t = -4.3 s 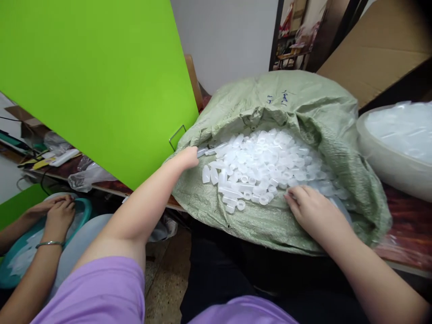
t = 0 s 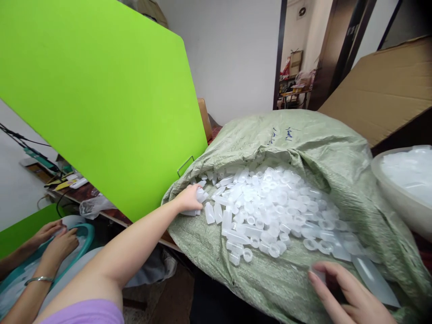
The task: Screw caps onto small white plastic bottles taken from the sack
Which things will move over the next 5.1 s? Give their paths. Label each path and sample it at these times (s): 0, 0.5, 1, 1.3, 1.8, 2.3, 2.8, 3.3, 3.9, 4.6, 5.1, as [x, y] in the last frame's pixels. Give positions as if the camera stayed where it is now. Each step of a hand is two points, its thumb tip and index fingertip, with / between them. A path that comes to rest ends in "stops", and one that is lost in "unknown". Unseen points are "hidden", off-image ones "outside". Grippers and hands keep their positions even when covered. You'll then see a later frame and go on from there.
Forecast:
bunch of small white plastic bottles: [201, 194] [201, 194] [201, 194] [204, 202] [286, 277] [290, 273] [285, 275] [285, 284] outside outside outside
small translucent cap: hidden [320, 277] [320, 278] [328, 272] [309, 272] [326, 281] [310, 285] [309, 288] outside outside outside
left hand: [200, 206]/[202, 188] [200, 205]/[199, 190] [198, 204]/[200, 190] [210, 210]/[208, 194] [286, 288]/[291, 258] [282, 281]/[285, 253] [277, 282]/[282, 254] [285, 291]/[289, 269] outside outside outside

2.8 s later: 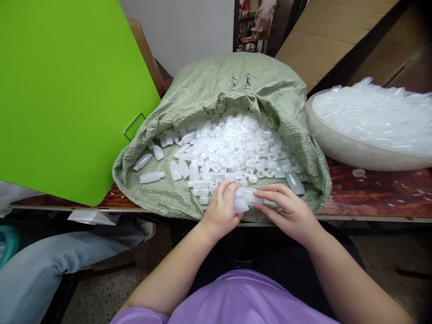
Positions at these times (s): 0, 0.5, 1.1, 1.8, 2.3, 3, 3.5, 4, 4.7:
bunch of small white plastic bottles: [242, 200] [242, 205] [238, 247] [242, 256] [247, 244] [256, 249] [264, 253] [258, 243] [255, 260]
small translucent cap: [259, 199] [258, 201] [255, 257] [270, 259] [281, 255] [296, 251] hidden hidden [280, 258]
left hand: [237, 207]/[240, 186] [243, 210]/[245, 195] [242, 281]/[252, 253] [246, 269]/[257, 252] [266, 269]/[251, 236] [273, 256]/[264, 244] [271, 243]/[275, 256] [280, 264]/[260, 237] [270, 288]/[263, 255]
right hand: [260, 206]/[253, 196] [262, 207]/[248, 203] [276, 274]/[255, 271] [269, 269]/[260, 256] [271, 244]/[268, 246] [274, 248]/[277, 248] [295, 257]/[287, 254] outside [288, 280]/[277, 272]

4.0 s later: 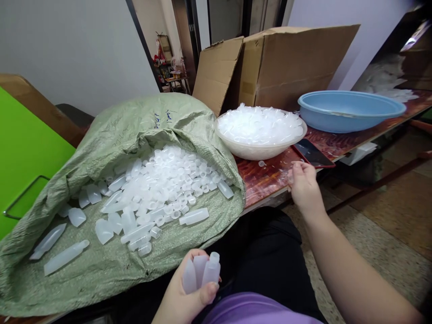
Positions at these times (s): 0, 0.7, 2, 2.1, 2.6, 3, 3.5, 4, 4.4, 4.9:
bunch of small white plastic bottles: [202, 273] [202, 295] [209, 283] [207, 284] [220, 291] [212, 267] [200, 282] [183, 275] [180, 264] [183, 268]
small translucent cap: hidden [217, 278] [226, 270] [225, 276] [220, 272] hidden hidden hidden hidden hidden
small translucent cap: hidden hidden hidden hidden hidden hidden hidden [214, 213] [212, 213] [212, 250]
left hand: [219, 284]/[207, 263] [211, 320]/[212, 282] [222, 306]/[210, 277] [222, 307]/[211, 277] [215, 307]/[218, 282] [206, 270]/[212, 252] [217, 289]/[213, 275] [196, 269]/[188, 260] [189, 266]/[184, 251] [187, 263]/[191, 260]
right hand: [293, 168]/[290, 165] [226, 296]/[215, 295] [224, 270]/[227, 274] [226, 287]/[218, 274] [216, 280]/[219, 279] [222, 265]/[222, 259] [203, 195]/[208, 186] [212, 199]/[209, 194] [212, 218]/[208, 210] [216, 257]/[204, 247]

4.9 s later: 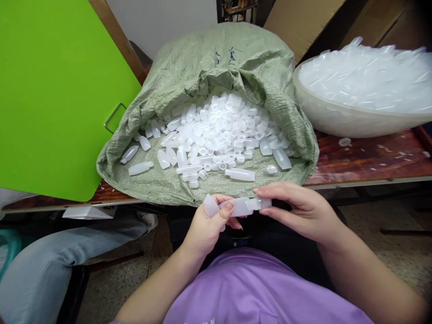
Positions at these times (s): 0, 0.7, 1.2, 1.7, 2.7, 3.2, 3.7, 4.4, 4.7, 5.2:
bunch of small white plastic bottles: [228, 207] [236, 226] [239, 220] [241, 222] [238, 217] [230, 225] [233, 212] [233, 214] stops
small translucent cap: [265, 203] [261, 231] [268, 226] [270, 227] hidden hidden hidden hidden hidden hidden
small translucent cap: [271, 169] [271, 169] [271, 169] [271, 169] [271, 169] [269, 205] [259, 225] [257, 223] [255, 226] [253, 229]
left hand: [235, 204]/[234, 204] [244, 224]/[238, 230] [249, 221]/[241, 219] [250, 227]/[244, 220] [234, 218]/[239, 212] [239, 205]/[243, 229] [223, 196]/[252, 207] [226, 203]/[246, 189] [222, 204]/[243, 188] [223, 204]/[244, 191]
right hand: [264, 211]/[256, 197] [279, 245]/[260, 244] [266, 216]/[258, 219] [260, 230]/[262, 230] [285, 199]/[282, 192] [270, 211]/[270, 202] [265, 234]/[256, 236] [258, 223]/[246, 224] [258, 222]/[247, 222] [243, 236]/[248, 236]

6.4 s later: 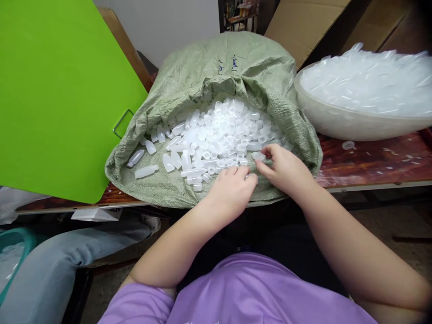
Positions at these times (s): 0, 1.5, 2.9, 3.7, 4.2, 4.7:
small translucent cap: [259, 157] [254, 237] hidden hidden hidden hidden
bunch of small white plastic bottles: hidden hidden hidden [145, 168] [139, 155] [141, 155]
small translucent cap: hidden [258, 157] [258, 157] [255, 166] [255, 171] [253, 172]
left hand: [250, 188]/[254, 184] [246, 223]/[242, 242] [246, 207]/[246, 208] [149, 182]/[141, 158] [152, 166]/[143, 154] unknown
right hand: [257, 163]/[260, 154] [253, 234]/[250, 240] [257, 218]/[256, 221] [248, 170]/[249, 162] [249, 175]/[250, 169] [249, 175]/[249, 170]

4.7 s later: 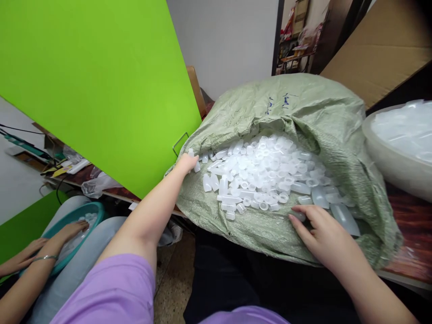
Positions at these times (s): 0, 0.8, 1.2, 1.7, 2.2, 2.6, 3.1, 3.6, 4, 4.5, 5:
bunch of small white plastic bottles: [189, 169] [193, 171] [249, 264] [264, 283] [279, 293] [279, 303] [277, 275] [278, 279] [286, 295] [276, 312] [268, 298]
small translucent cap: [298, 215] [320, 212] [278, 261] [288, 298] [302, 296] [304, 306] hidden hidden hidden hidden hidden
small translucent cap: [304, 200] [304, 200] [304, 200] [304, 200] [304, 200] [304, 200] [304, 200] [303, 197] [307, 295] [306, 301] [292, 276]
right hand: [292, 219]/[292, 212] [313, 221]/[314, 206] [283, 277]/[268, 259] [307, 319]/[283, 301] [310, 302]/[296, 292] [301, 305]/[304, 310] [295, 281]/[298, 281] [309, 203]/[302, 198] [313, 315]/[292, 288] [318, 322]/[305, 313] [305, 298]/[288, 273]

